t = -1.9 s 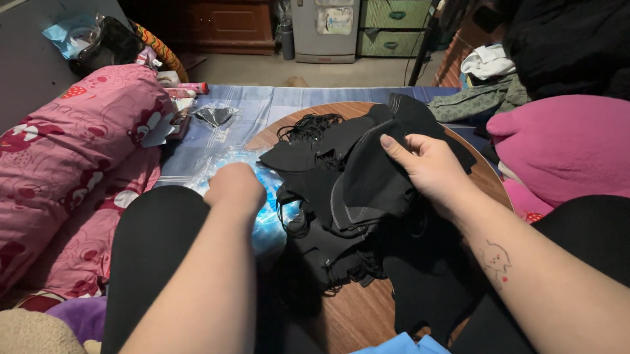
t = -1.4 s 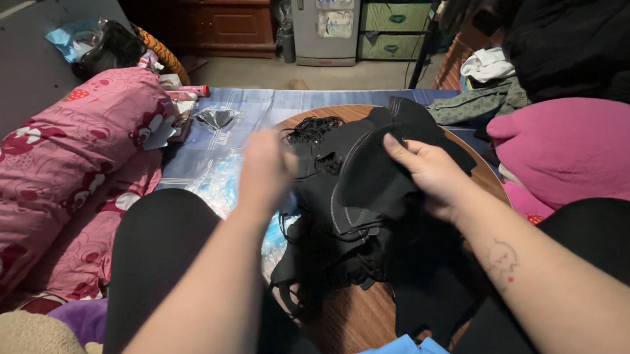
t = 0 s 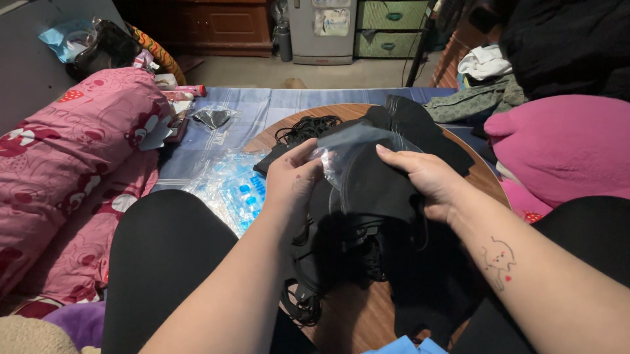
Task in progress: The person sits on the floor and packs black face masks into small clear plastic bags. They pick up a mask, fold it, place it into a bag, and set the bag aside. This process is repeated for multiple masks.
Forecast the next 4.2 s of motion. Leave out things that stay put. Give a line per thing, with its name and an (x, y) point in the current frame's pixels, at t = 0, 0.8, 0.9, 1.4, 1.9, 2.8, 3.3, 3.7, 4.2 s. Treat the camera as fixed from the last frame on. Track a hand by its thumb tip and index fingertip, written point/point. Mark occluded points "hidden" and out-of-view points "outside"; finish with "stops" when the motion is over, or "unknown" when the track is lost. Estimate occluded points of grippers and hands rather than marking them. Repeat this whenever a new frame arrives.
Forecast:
small bunch of black face masks: (381, 185) (381, 190) (380, 193) (380, 187) (381, 185) (382, 183) (382, 190) (387, 190) (373, 202)
small clear plastic bag: (349, 152) (339, 154) (336, 155) (351, 150) (355, 144) (360, 141) (351, 144) (349, 147) (346, 156)
left hand: (330, 162)/(312, 140) (280, 156)/(288, 164) (281, 159)/(286, 166) (279, 140)/(310, 161) (339, 146)/(316, 151) (334, 157)/(318, 138) (317, 141)/(312, 142) (295, 140)/(313, 133) (353, 161)/(359, 167)
right hand: (372, 148)/(379, 167) (376, 156)/(385, 170) (373, 159)/(381, 173) (377, 155)/(388, 168) (380, 153)/(390, 167) (379, 148)/(389, 162) (376, 156)/(387, 170) (380, 159)/(393, 174) (363, 196)/(359, 177)

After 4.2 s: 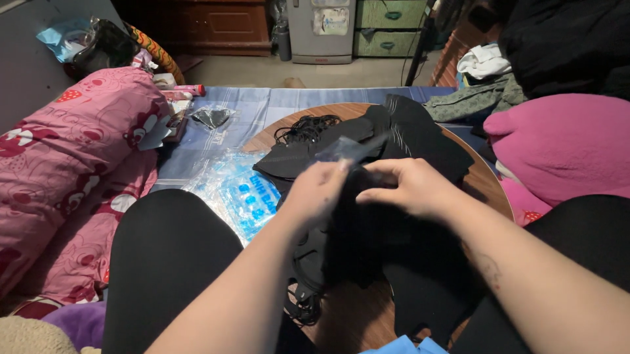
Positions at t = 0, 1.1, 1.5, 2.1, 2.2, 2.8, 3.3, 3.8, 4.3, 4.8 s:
small bunch of black face masks: (374, 202) (388, 200) (383, 184) (387, 187) (390, 188) (383, 173) (375, 182) (374, 180) (354, 141) (374, 162)
small clear plastic bag: (346, 155) (345, 161) (348, 150) (363, 156) (365, 156) (381, 158) (385, 178) (380, 177) (354, 139) (371, 155)
left hand: (354, 161)/(360, 166) (364, 167)/(374, 163) (356, 158)/(367, 153) (370, 164)/(378, 156) (378, 168)/(385, 158) (410, 191)/(407, 169) (340, 158)/(336, 164) (368, 167)/(362, 166) (350, 135)/(344, 127) (367, 169)/(358, 168)
right hand: (364, 195)/(359, 176) (371, 176)/(372, 185) (383, 151)/(378, 163) (373, 159)/(378, 162) (381, 158)/(386, 161) (378, 153)/(394, 155) (376, 170)/(376, 169) (370, 162)/(375, 166) (405, 113)/(377, 131) (379, 150)/(384, 135)

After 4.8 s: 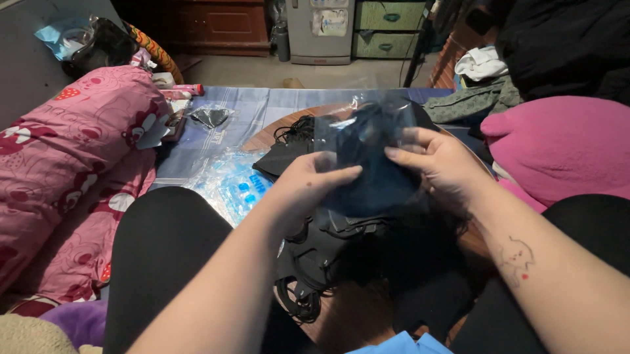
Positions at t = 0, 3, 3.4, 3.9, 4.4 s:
stack of black face masks: (427, 275) (427, 275) (427, 275) (417, 251) (415, 234)
left hand: (366, 169)/(356, 168) (324, 160)/(333, 168) (321, 171)/(328, 170) (326, 170)/(332, 173) (328, 171)/(338, 177)
right hand: (377, 151)/(382, 136) outside (444, 252)/(451, 244) (416, 335)/(381, 260) (422, 260)/(379, 247)

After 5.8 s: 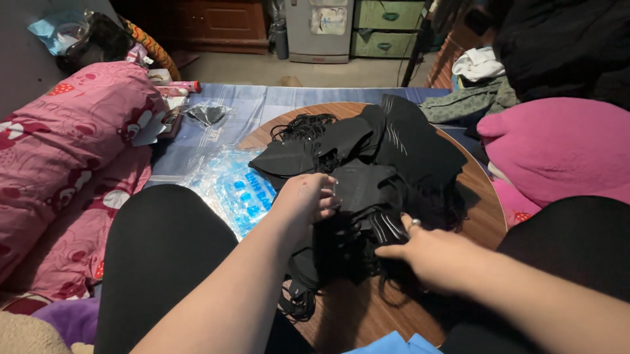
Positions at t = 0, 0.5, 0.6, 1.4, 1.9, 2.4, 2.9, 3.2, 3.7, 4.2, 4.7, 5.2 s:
stack of black face masks: (404, 228) (405, 224) (404, 220) (389, 219) (391, 219) (391, 226) stops
black face mask: hidden hidden hidden (381, 200) (382, 197) (378, 198) (387, 191) (393, 166) (358, 179) (320, 166) (314, 159) (333, 182)
black face mask: hidden hidden hidden hidden hidden hidden hidden (384, 201) (384, 201) (384, 201) (386, 185) (356, 177)
left hand: (327, 183)/(335, 182) (319, 187)/(332, 183) (319, 188)/(328, 186) (288, 177)/(300, 176) (310, 176)/(312, 180) (317, 184)/(321, 188) (314, 183)/(317, 186) (311, 177)/(321, 184) (372, 164)/(371, 176) (309, 156)/(310, 165) (314, 167)/(315, 152) (358, 164)/(354, 171)
right hand: (428, 260)/(377, 252) (384, 265)/(408, 242) (389, 248)/(426, 230) (386, 203)/(387, 187) (372, 199)/(387, 159) (372, 204)/(377, 177) (396, 173)/(402, 165) (399, 153)/(408, 148) (366, 157)/(370, 154) (380, 199)/(399, 168) (391, 176)/(402, 167) (360, 162)/(360, 160)

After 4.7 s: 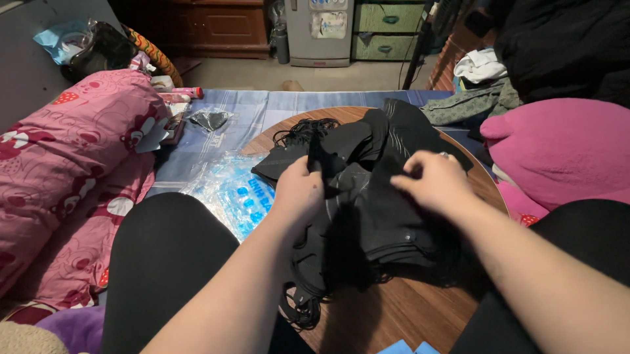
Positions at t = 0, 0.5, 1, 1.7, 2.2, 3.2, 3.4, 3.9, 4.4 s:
black face mask: (320, 165) (339, 188) (355, 188) (358, 187) (348, 176) (313, 173) (313, 173) (317, 170) (347, 188)
black face mask: (394, 192) (364, 185) (366, 188) (365, 187) (351, 177) (313, 174) (314, 174) (318, 172) (350, 188)
black face mask: hidden hidden hidden hidden hidden (384, 209) (384, 208) (381, 158) (364, 183)
left hand: (320, 173)/(320, 158) (364, 169)/(359, 177) (356, 137)/(378, 165) (372, 159)/(373, 173) (349, 155)/(361, 172) (286, 154)/(294, 168) (287, 158)/(294, 169) (298, 153)/(305, 165) (347, 142)/(372, 171)
right hand: (397, 182)/(408, 172) (366, 167)/(366, 166) (366, 177)/(371, 170) (366, 174)/(371, 171) (359, 197)/(366, 180) (380, 215)/(388, 186) (382, 216)/(389, 194) (391, 147)/(394, 156) (362, 178)/(370, 175)

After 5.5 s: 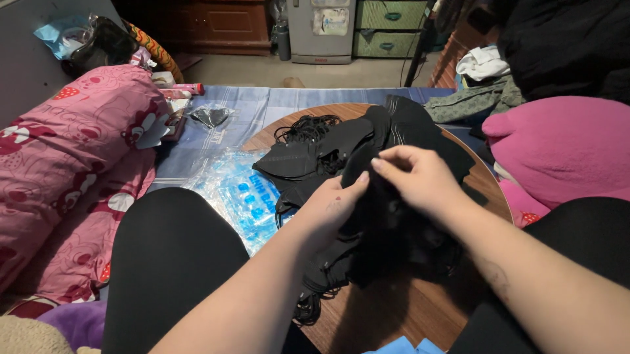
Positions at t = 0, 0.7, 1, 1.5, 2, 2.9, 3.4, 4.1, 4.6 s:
black face mask: (362, 185) (364, 184) (337, 169) (310, 172) (317, 177) (343, 172) (361, 186) (362, 182) (333, 175)
black face mask: (362, 185) (364, 184) (337, 169) (310, 172) (317, 177) (345, 172) (361, 186) (362, 182) (333, 175)
black face mask: (367, 185) (368, 184) (340, 169) (313, 172) (319, 177) (347, 174) (361, 186) (362, 182) (333, 175)
black face mask: (386, 212) (386, 212) (386, 212) (386, 212) (378, 203) (373, 185) (370, 186) (368, 184) (337, 176)
left hand: (376, 172)/(378, 187) (377, 172)/(375, 186) (334, 158)/(340, 172) (294, 164)/(296, 172) (303, 166)/(301, 176) (365, 171)/(373, 173) (371, 154)/(385, 176) (370, 171)/(374, 177) (319, 162)/(324, 159)
right hand: (375, 165)/(375, 159) (373, 159)/(373, 154) (380, 164)/(381, 154) (381, 215)/(390, 185) (382, 208)/(388, 185) (370, 169)/(378, 162) (369, 173)/(374, 167) (366, 165)/(374, 167) (389, 158)/(395, 162)

